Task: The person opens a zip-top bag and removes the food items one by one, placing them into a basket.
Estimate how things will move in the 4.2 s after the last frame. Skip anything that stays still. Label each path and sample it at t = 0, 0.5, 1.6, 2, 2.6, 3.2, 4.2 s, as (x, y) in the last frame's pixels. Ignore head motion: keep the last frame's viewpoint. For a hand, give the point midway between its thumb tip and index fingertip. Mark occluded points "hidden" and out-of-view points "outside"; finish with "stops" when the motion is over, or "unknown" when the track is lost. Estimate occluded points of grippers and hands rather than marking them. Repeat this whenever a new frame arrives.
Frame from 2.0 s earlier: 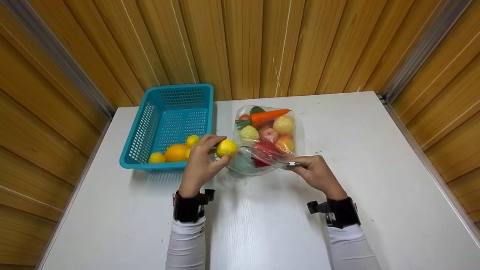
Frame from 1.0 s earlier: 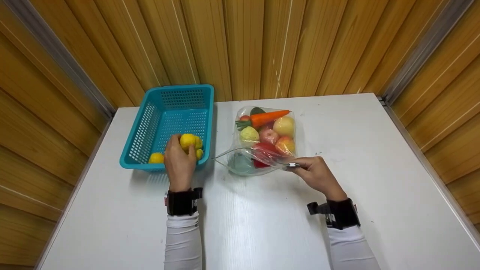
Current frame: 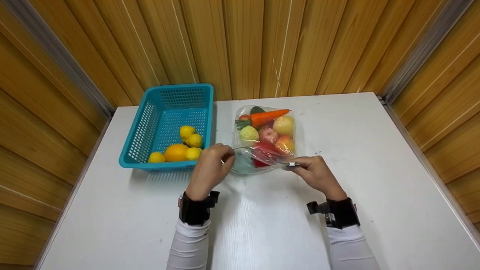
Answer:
left hand: (237, 159) (258, 170) (263, 166) (264, 160) stops

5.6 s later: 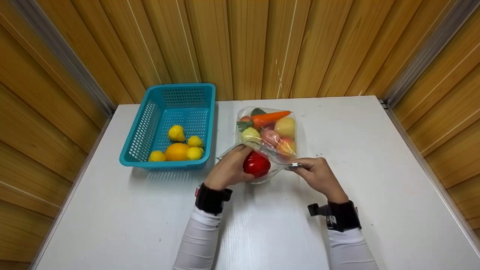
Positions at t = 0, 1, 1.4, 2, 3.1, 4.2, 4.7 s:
red bell pepper: (257, 164) (252, 161) (248, 152) (225, 133) (172, 127) (157, 139) (170, 114)
left hand: (260, 165) (255, 163) (250, 154) (227, 136) (174, 129) (161, 139) (169, 142)

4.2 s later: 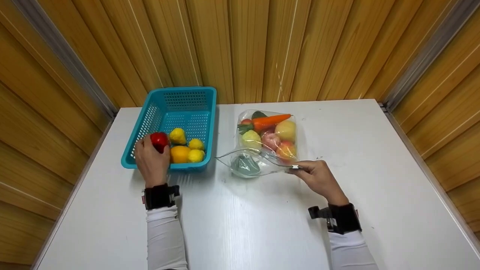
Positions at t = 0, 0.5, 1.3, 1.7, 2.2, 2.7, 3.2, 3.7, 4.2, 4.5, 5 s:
red bell pepper: (159, 142) (172, 117) stops
left hand: (163, 142) (170, 144) (214, 140) (238, 151) (264, 173) (262, 170) (264, 163) (263, 151) (263, 151) (262, 151) (257, 149)

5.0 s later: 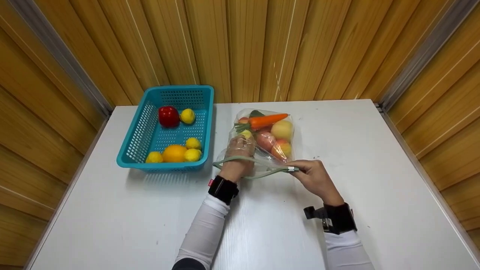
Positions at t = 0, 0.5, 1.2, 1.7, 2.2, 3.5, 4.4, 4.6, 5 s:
pale green cabbage: (245, 138) (245, 140) (247, 152) (248, 154) (248, 160) (247, 167) (208, 134) (200, 132) (195, 134)
left hand: (254, 149) (253, 151) (256, 157) (255, 156) (257, 159) (258, 172) (217, 135) (207, 131) (201, 131)

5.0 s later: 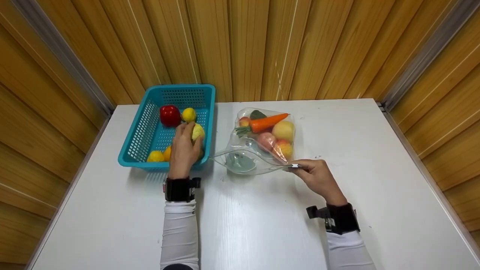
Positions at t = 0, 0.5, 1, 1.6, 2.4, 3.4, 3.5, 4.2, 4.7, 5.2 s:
left hand: (202, 131) (204, 133) (200, 132) (198, 132) (230, 145) (258, 173) (261, 170) (276, 147) (272, 152) unknown

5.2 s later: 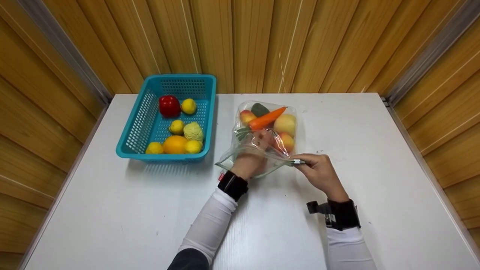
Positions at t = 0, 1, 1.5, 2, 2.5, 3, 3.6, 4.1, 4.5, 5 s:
pinkish red apple: (263, 141) (258, 147) (257, 158) (258, 163) (257, 167) (254, 165) (247, 149) (229, 127) (206, 117) (195, 123)

